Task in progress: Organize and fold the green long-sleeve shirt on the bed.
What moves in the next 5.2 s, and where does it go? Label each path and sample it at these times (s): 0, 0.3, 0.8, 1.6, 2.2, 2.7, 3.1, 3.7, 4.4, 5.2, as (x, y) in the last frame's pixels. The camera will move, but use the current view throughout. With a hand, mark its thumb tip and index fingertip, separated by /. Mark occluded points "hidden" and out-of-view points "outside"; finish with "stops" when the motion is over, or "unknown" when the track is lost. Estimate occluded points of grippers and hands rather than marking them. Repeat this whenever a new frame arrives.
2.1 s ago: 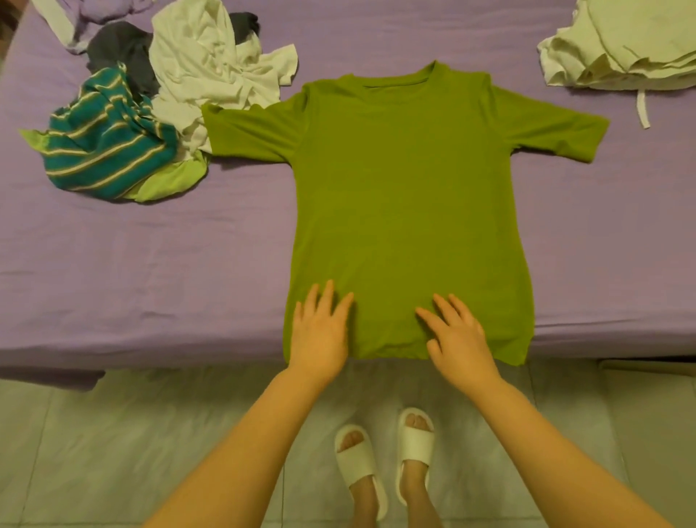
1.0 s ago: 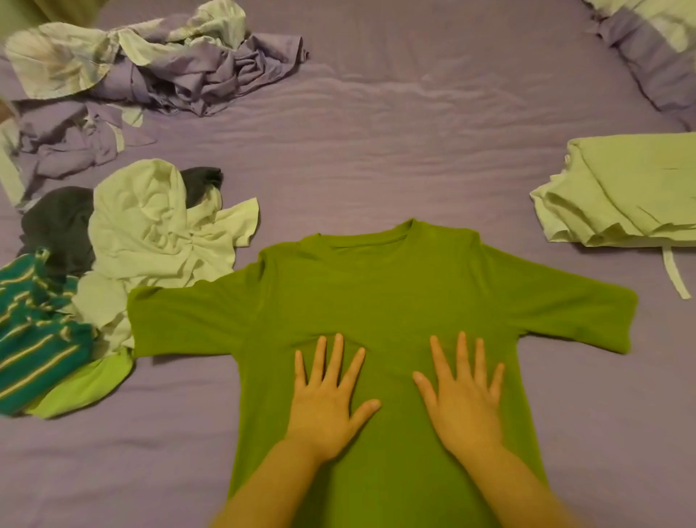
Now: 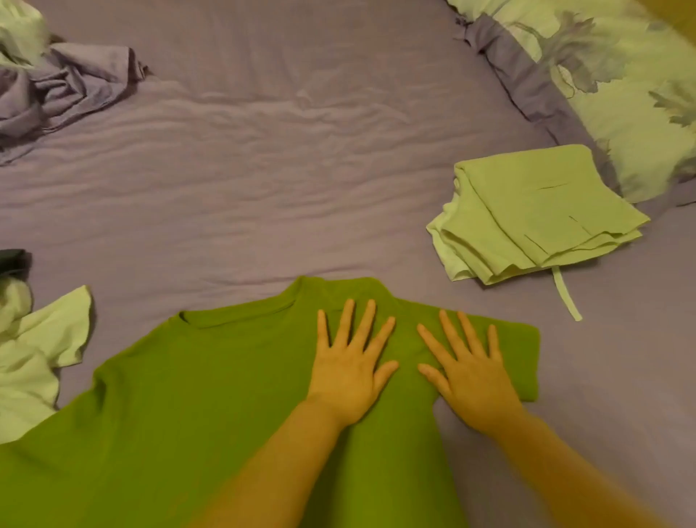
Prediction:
green long-sleeve shirt: (277, 457) (291, 463) (294, 488) (258, 496) (285, 490) (271, 493) (274, 512) (277, 517) (236, 494) outside
left hand: (393, 361)/(385, 318) (405, 324)/(381, 285) (396, 319)/(408, 335) (297, 389)/(288, 361) (315, 310)/(307, 315) (315, 349)/(289, 339) (318, 384)/(307, 392) (307, 387)/(311, 351) outside outside
right hand: (423, 355)/(430, 338) (489, 349)/(504, 313) (456, 336)/(464, 302) (379, 370)/(404, 345) (378, 373)/(402, 339) (380, 357)/(393, 331) (380, 362)/(395, 336) (357, 372)/(358, 334) (162, 448)/(213, 421) (92, 445)/(106, 379)

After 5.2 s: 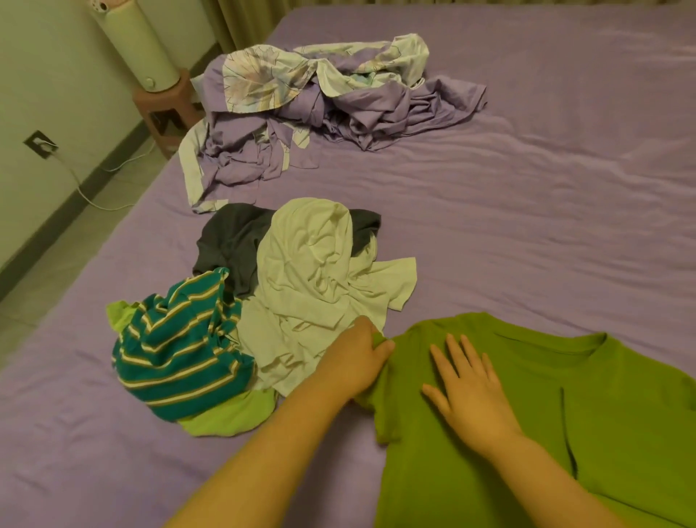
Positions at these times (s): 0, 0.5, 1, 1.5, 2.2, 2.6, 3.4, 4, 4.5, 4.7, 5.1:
green long-sleeve shirt: (527, 479) (562, 505) (556, 510) (554, 508) (560, 526) (560, 526) outside outside outside outside outside
left hand: (393, 338)/(373, 340) (447, 398)/(451, 371) (469, 421)/(448, 376) (487, 416)/(469, 365) (449, 479)/(439, 444) (412, 469)/(417, 433) outside outside outside outside outside
right hand: (421, 380)/(432, 337) (475, 406)/(497, 360) (493, 415)/(497, 370) (542, 439)/(548, 387) (483, 461)/(486, 433) (454, 474)/(458, 436) outside outside outside outside outside

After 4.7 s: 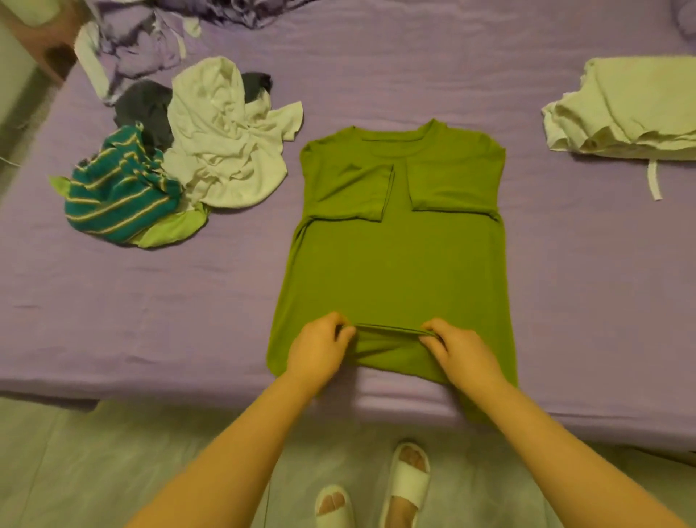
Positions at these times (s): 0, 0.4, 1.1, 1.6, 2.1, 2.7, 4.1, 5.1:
green long-sleeve shirt: (399, 256) (403, 219) (391, 179) (398, 192) (400, 182) (400, 180) (389, 189) (391, 194)
left hand: (351, 325)/(345, 329) (364, 225)/(337, 230) (353, 111)/(350, 119) (374, 164)/(375, 148) (337, 137)/(344, 117) (330, 160)/(325, 152) (482, 174)/(478, 153) (471, 236)/(468, 212)
right hand: (420, 334)/(420, 327) (430, 232)/(436, 239) (425, 106)/(435, 116) (441, 165)/(443, 144) (444, 125)/(447, 125) (353, 162)/(354, 164) (499, 162)/(502, 157) (491, 226)/(493, 218)

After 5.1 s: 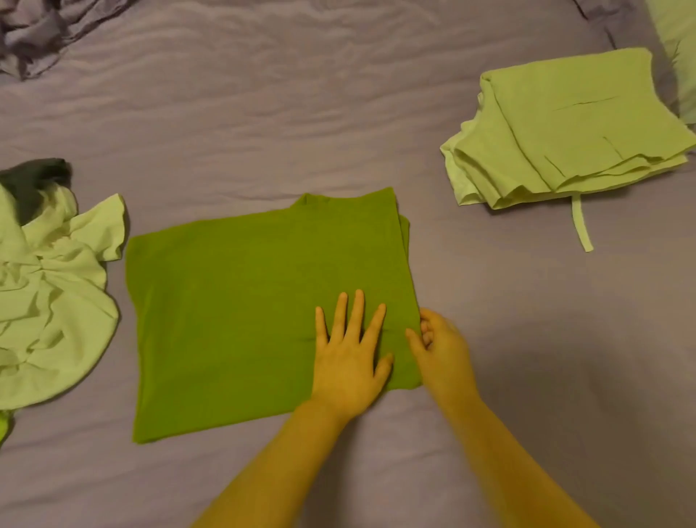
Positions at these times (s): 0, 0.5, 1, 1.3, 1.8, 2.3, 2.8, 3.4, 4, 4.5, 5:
green long-sleeve shirt: (272, 316) (248, 318) (256, 319) (248, 319) (225, 329) (235, 320) (222, 315) (441, 208) (569, 117) (564, 136) (559, 142)
left hand: (387, 355)/(378, 312) (300, 284)/(318, 287) (322, 316)/(309, 311) (274, 325)/(270, 317) (138, 357)/(138, 360) (141, 308)/(138, 308) (129, 273)/(143, 274) (383, 125)/(399, 121) (576, 33)/(532, 50) (584, 101)/(528, 70) (548, 175)/(508, 156)
right hand: (409, 331)/(410, 315) (313, 338)/(304, 294) (320, 248)/(288, 239) (296, 250)/(288, 236) (126, 267)/(118, 244) (225, 281)/(245, 233) (243, 272)/(249, 282) (536, 96)/(532, 111) (684, 26)/(681, 31) (649, 101)/(649, 82) (641, 152)/(640, 122)

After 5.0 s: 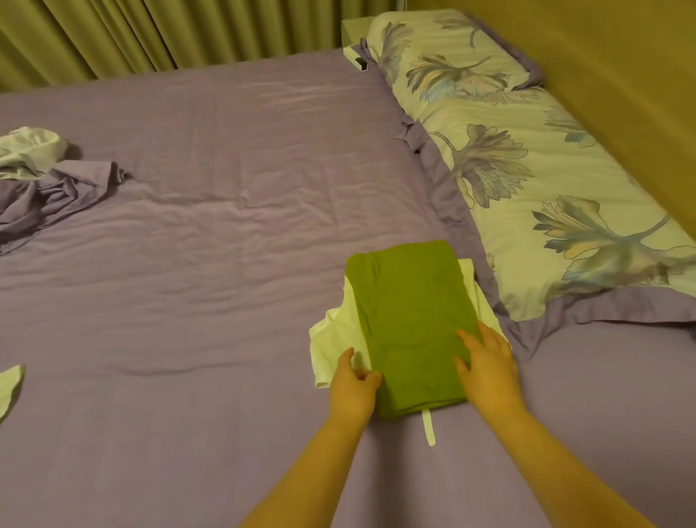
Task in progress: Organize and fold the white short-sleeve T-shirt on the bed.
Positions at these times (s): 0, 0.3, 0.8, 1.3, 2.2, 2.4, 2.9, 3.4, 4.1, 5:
green long-sleeve shirt: (413, 327) (385, 343) outside stops
white short-sleeve T-shirt: (9, 386) (9, 386) (9, 386) (9, 386) outside outside outside outside outside outside
left hand: (375, 374)/(352, 348) (318, 404)/(311, 385) outside/(42, 526) outside unknown
right hand: (458, 354)/(460, 325) (364, 401)/(372, 373) (103, 500)/(124, 455) outside outside unknown

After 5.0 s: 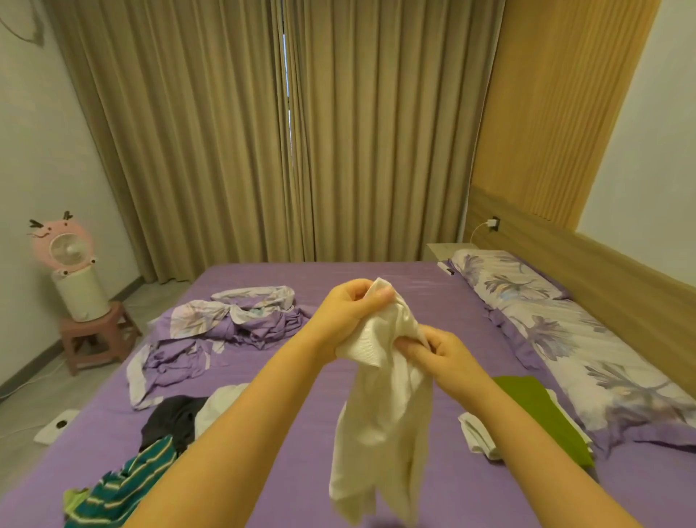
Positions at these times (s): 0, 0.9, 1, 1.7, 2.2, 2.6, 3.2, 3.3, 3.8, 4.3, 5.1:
white short-sleeve T-shirt: (381, 403) (360, 409) (358, 404) (408, 407) (414, 415) (427, 420) (416, 428) (420, 437) (450, 464) (420, 522) outside
left hand: (391, 291)/(392, 299) (373, 304)/(379, 322) (378, 326)/(377, 320) (405, 305)/(403, 286) (380, 354)/(369, 374) (422, 308)/(412, 310) (409, 362)/(417, 316) (420, 374)/(426, 332) (422, 387)/(429, 373) (377, 408)/(376, 398) (157, 484)/(156, 496)
right hand: (394, 338)/(392, 344) (391, 312)/(386, 309) (390, 301)/(386, 309) (404, 309)/(405, 325) (454, 300)/(446, 296) (430, 333)/(420, 309) (444, 311)/(432, 318) (449, 314)/(437, 322) (464, 332)/(450, 341) (436, 376)/(426, 377) (456, 485)/(436, 489)

